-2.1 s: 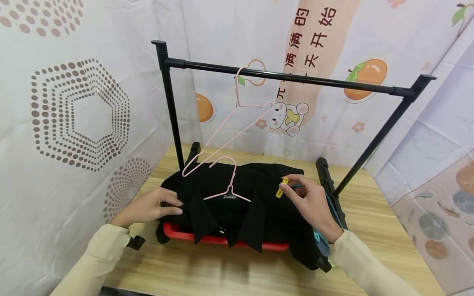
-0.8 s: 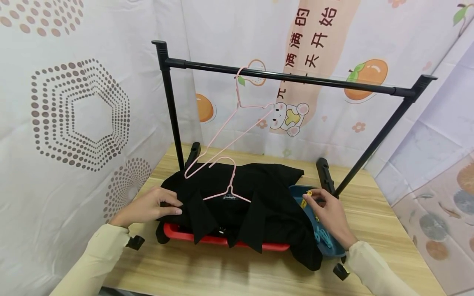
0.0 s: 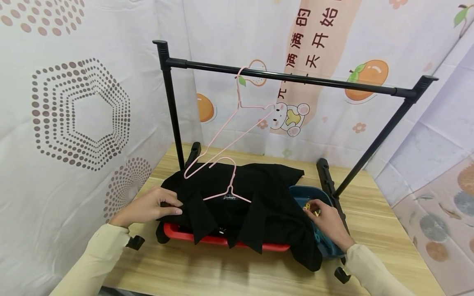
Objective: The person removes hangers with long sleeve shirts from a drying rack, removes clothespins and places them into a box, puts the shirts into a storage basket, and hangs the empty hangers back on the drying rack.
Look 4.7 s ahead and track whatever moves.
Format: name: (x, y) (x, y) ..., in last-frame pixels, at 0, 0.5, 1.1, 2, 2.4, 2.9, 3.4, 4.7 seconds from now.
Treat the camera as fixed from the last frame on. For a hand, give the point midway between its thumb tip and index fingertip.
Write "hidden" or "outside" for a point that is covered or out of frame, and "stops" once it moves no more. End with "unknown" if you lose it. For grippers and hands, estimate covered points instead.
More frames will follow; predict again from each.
pink wire hanger: (230, 191) (230, 191) (230, 191) (230, 191) (230, 191) (230, 191) (228, 187) (212, 186)
left hand: (175, 217) (177, 215) (176, 217) (177, 216) (177, 216) (178, 215) (181, 210) (199, 198)
right hand: (307, 209) (306, 220) (308, 223) (301, 215) (293, 214) (289, 223) (289, 218) (274, 215)

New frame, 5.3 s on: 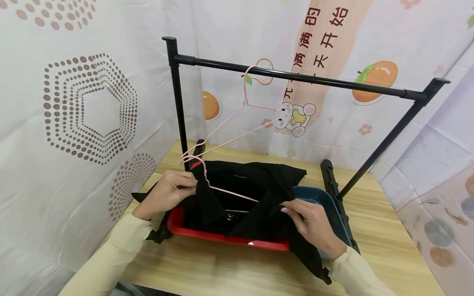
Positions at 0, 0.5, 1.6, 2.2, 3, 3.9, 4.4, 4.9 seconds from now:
pink wire hanger: (210, 187) (204, 181) stops
left hand: (195, 196) (191, 189) (184, 187) (183, 189) (188, 187) stops
right hand: (282, 211) (292, 201) (288, 199) (280, 201) (286, 200) unknown

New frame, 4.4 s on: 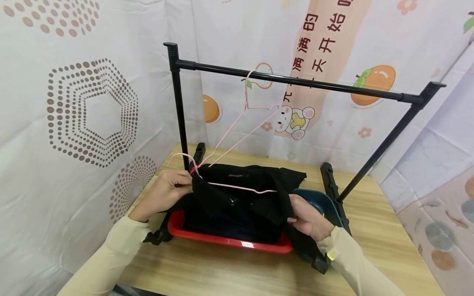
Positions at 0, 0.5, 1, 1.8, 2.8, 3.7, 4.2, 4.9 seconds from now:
pink wire hanger: (203, 182) (205, 181) (203, 182) (203, 182) (209, 186) (232, 179) (244, 174) (253, 171)
right hand: (281, 205) (276, 195) (285, 193) (271, 199) (270, 202) (298, 202) (306, 201) (315, 202)

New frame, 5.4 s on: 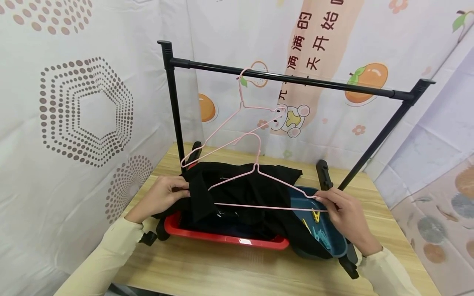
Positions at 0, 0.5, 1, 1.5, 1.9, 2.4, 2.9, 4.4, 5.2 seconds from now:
pink wire hanger: (256, 170) (266, 169) (269, 168) (275, 165) (281, 163) (295, 157) (307, 147) (343, 122) (344, 120)
left hand: (188, 196) (181, 199) (180, 206) (173, 205) (172, 203) (170, 206) stops
right hand: (319, 200) (325, 204) (324, 205) (329, 204) (337, 204) (351, 198) (362, 193) (399, 178) (376, 191)

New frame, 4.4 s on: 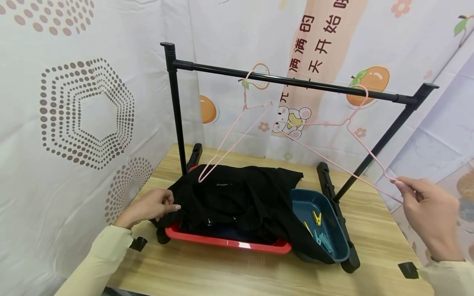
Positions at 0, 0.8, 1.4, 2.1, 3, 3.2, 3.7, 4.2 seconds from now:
left hand: (172, 209) (171, 212) (165, 214) (166, 217) (198, 220) (197, 226) (199, 238) (193, 199)
right hand: (402, 182) (379, 195) (314, 226) (294, 238) (259, 212) (249, 226) (251, 234) (277, 201)

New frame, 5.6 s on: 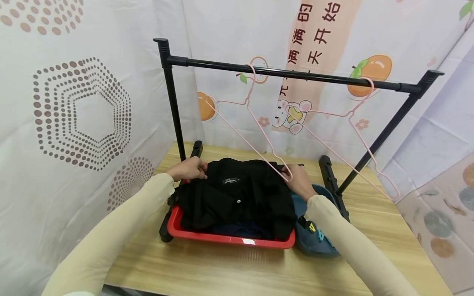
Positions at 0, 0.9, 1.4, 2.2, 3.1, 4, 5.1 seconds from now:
left hand: (201, 176) (187, 198) (187, 222) (190, 203) (210, 168) (190, 169) (189, 215)
right hand: (281, 174) (260, 203) (257, 231) (264, 213) (283, 185) (280, 165) (263, 222)

